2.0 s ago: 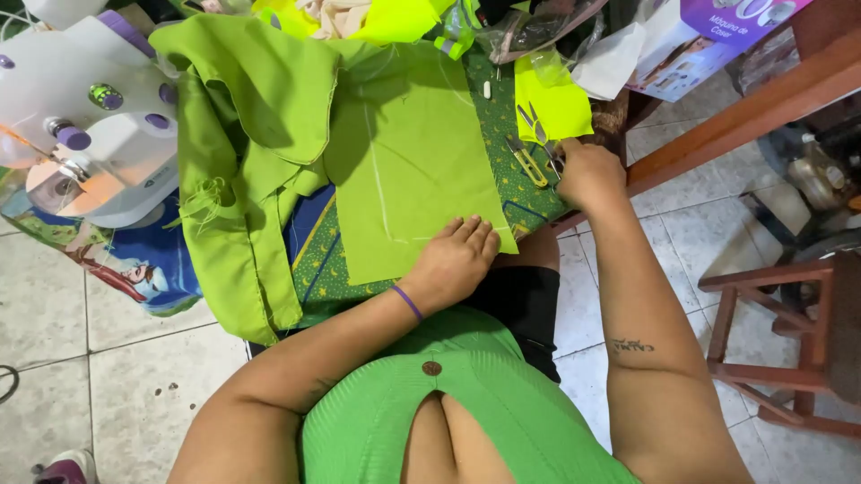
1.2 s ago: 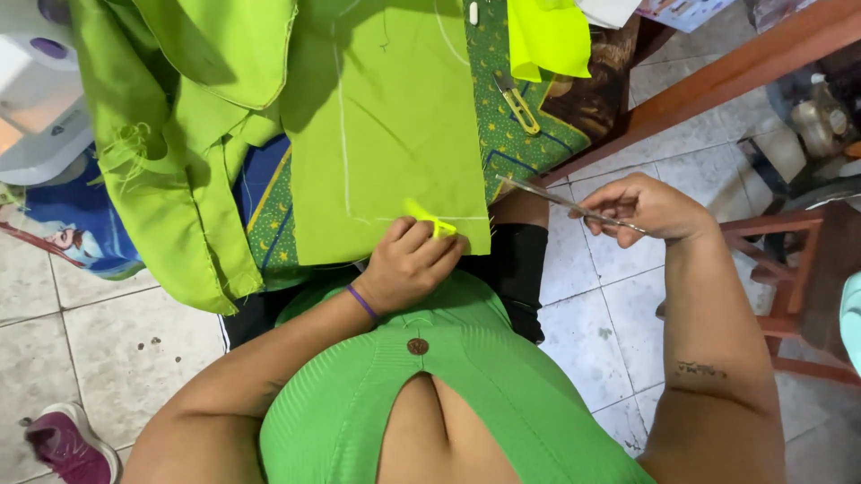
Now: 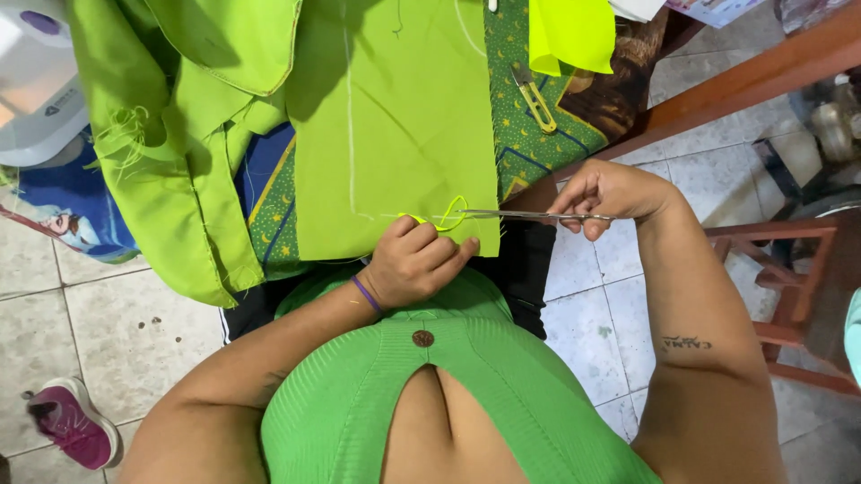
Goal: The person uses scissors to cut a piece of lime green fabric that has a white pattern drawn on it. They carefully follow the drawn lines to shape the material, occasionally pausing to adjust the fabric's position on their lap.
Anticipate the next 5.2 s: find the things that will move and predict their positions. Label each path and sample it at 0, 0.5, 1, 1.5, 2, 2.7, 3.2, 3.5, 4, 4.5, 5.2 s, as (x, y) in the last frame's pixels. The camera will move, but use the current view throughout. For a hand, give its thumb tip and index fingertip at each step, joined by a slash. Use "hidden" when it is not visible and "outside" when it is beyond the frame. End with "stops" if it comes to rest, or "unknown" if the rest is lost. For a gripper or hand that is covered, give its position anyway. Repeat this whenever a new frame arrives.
metal scissors: (535, 215) (534, 217) (517, 216) (509, 211) (506, 210) (484, 208) (479, 205) (460, 203) (451, 204) (423, 198) (409, 199)
lime green fabric with white pattern: (396, 128) (392, 130) (390, 129) (383, 130) (382, 129) (372, 131) (365, 132) (360, 131) (350, 135) (342, 134) (333, 135)
thin neon yellow fabric scrap: (430, 221) (429, 221) (422, 222) (418, 224) (422, 231) (412, 237) (404, 240) (404, 243) (398, 252) (392, 256) (389, 262)
left hand: (467, 243)/(471, 241) (467, 244)/(472, 241) (464, 246)/(470, 242) (466, 245)/(469, 245) (460, 253)/(470, 246) (457, 261)/(466, 254) (451, 265)/(462, 259) (453, 271)/(461, 264) (445, 278)/(459, 269) (445, 283)/(454, 278) (443, 294)/(453, 288)
right hand: (588, 243)/(557, 220) (586, 244)/(557, 221) (567, 246)/(530, 222) (560, 243)/(527, 217) (557, 242)/(526, 218) (532, 236)/(503, 213) (530, 234)/(497, 211) (508, 231)/(478, 207) (497, 232)/(476, 209) (475, 224)/(453, 206) (451, 230)/(438, 208)

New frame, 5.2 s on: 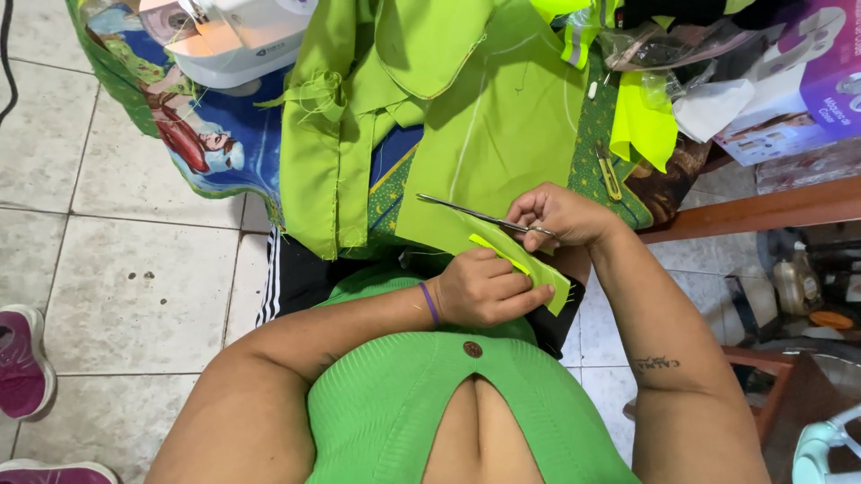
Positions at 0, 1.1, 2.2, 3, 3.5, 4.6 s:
metal scissors: (491, 218) (466, 216) (575, 209) (528, 295) (484, 287) (474, 272)
lime green fabric with white pattern: (499, 138) (517, 134) (509, 137) (535, 146) stops
left hand: (542, 289)/(550, 287) (532, 282)/(543, 273) (417, 204)/(442, 184) (461, 228)/(467, 221) (475, 225)/(470, 230) (475, 227)/(469, 231)
right hand: (524, 252)/(511, 233) (515, 252)/(502, 249) (535, 244)/(556, 241) (504, 356)/(510, 331) (471, 327)/(463, 324) (448, 305)/(452, 310)

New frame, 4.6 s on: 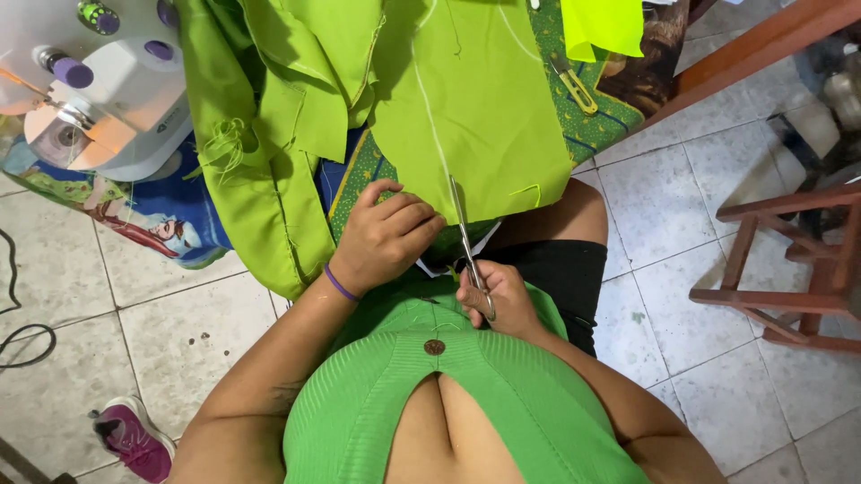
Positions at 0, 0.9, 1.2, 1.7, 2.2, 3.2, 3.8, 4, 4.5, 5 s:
metal scissors: (468, 250) (464, 218) (462, 217) (460, 197) (456, 191) (452, 160) (443, 145) (442, 140) (434, 109) (429, 109)
lime green fabric with white pattern: (471, 114) (462, 109) (456, 107) (456, 101) (449, 96) (452, 93) (454, 94) (455, 92) (466, 90) (465, 89)
left hand: (440, 219)/(439, 223) (438, 220)/(436, 222) (437, 217)/(436, 222) (432, 218)/(432, 224) (430, 219)/(431, 223) (426, 220)/(428, 228) (426, 225)/(429, 230) (427, 224)/(429, 232) (430, 233)/(430, 241) (430, 233)/(431, 243)
right hand: (453, 293)/(461, 294) (450, 248)/(456, 263) (446, 251)/(457, 266) (452, 217)/(454, 243) (443, 218)/(454, 239) (450, 174)/(453, 205) (426, 162)/(444, 192) (429, 154)/(446, 185) (425, 118)/(438, 158) (409, 123)/(429, 152)

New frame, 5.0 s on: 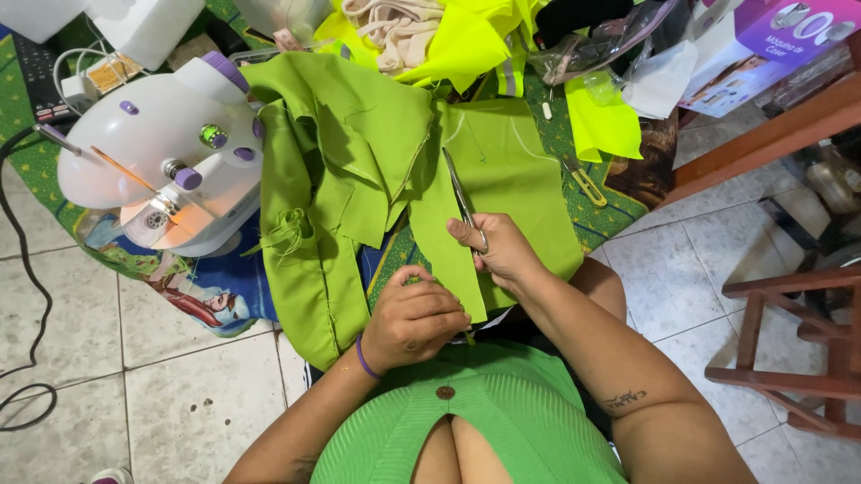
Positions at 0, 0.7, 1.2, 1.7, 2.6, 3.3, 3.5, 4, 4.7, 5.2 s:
metal scissors: (463, 203) (465, 202) (563, 237) (590, 252) (586, 315) (600, 300) (592, 291) (585, 269) (577, 262) (580, 262)
lime green fabric with white pattern: (502, 195) (507, 195) (516, 211) (506, 221) (505, 236) (500, 233) (499, 230) (502, 224) stops
left hand: (468, 316)/(469, 325) (474, 324)/(473, 328) (385, 238)/(382, 238) (471, 346)/(520, 281) (478, 261)/(457, 214) (537, 287)/(534, 281) stops
right hand: (446, 215)/(461, 239) (447, 218)/(461, 239) (532, 286)/(567, 281) (559, 288)/(577, 283) (563, 358)/(569, 336) (604, 331)/(590, 330) (601, 326)/(586, 327) (592, 303)/(579, 300) (583, 296)/(575, 294) (582, 293)/(575, 294)

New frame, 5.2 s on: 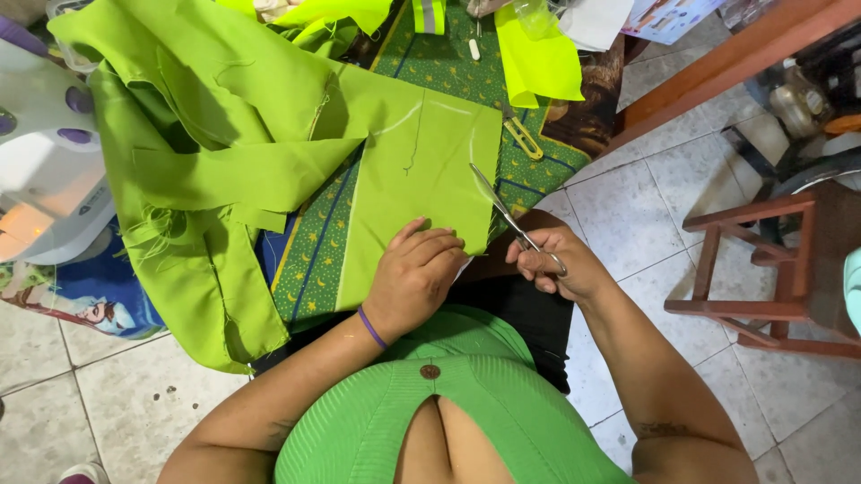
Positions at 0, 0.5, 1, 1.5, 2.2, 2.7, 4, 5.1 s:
metal scissors: (514, 223) (509, 223) (504, 228) (497, 230) (492, 201) (489, 201) (478, 178) (470, 162)
right hand: (516, 257)/(512, 257) (511, 259)/(510, 259) (497, 268)/(500, 267) (486, 271)/(491, 272) (489, 220)/(479, 241) (486, 217)/(475, 241) (475, 184)/(462, 221) (458, 163)/(443, 187)

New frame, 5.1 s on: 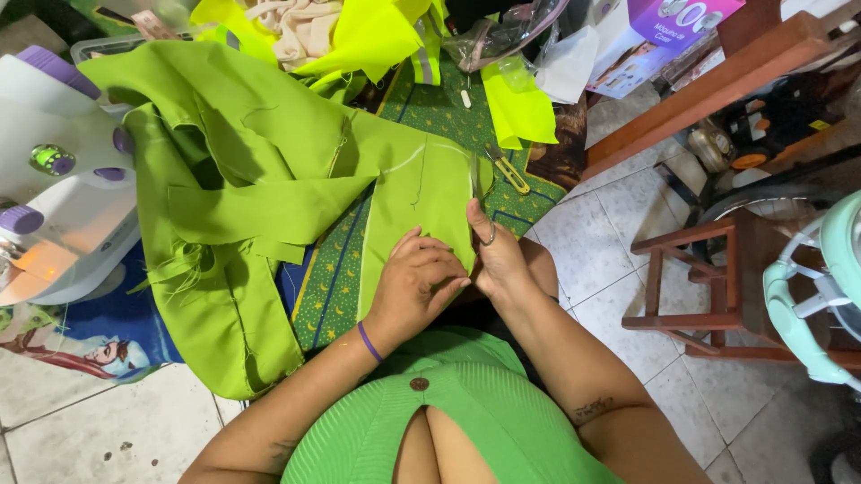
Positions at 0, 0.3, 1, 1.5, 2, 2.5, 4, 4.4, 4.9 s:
metal scissors: (476, 195) (474, 195) (477, 191) (483, 184) (480, 140) (541, 83) (508, 157) stops
small curved lime green offcut: hidden hidden (488, 175) (492, 175) (495, 175) (514, 145) stops
left hand: (470, 277)/(465, 277) (471, 278)/(465, 278) (471, 278)/(465, 278) (472, 278)/(464, 277) (393, 328)/(385, 275) (384, 325)/(377, 321) (499, 257)/(496, 243) stops
right hand: (468, 196)/(451, 217) (464, 201)/(450, 220) (458, 194)/(447, 215) (460, 190)/(456, 210) (474, 196)/(495, 179) (526, 133)/(545, 124) (536, 188)/(521, 179) stops

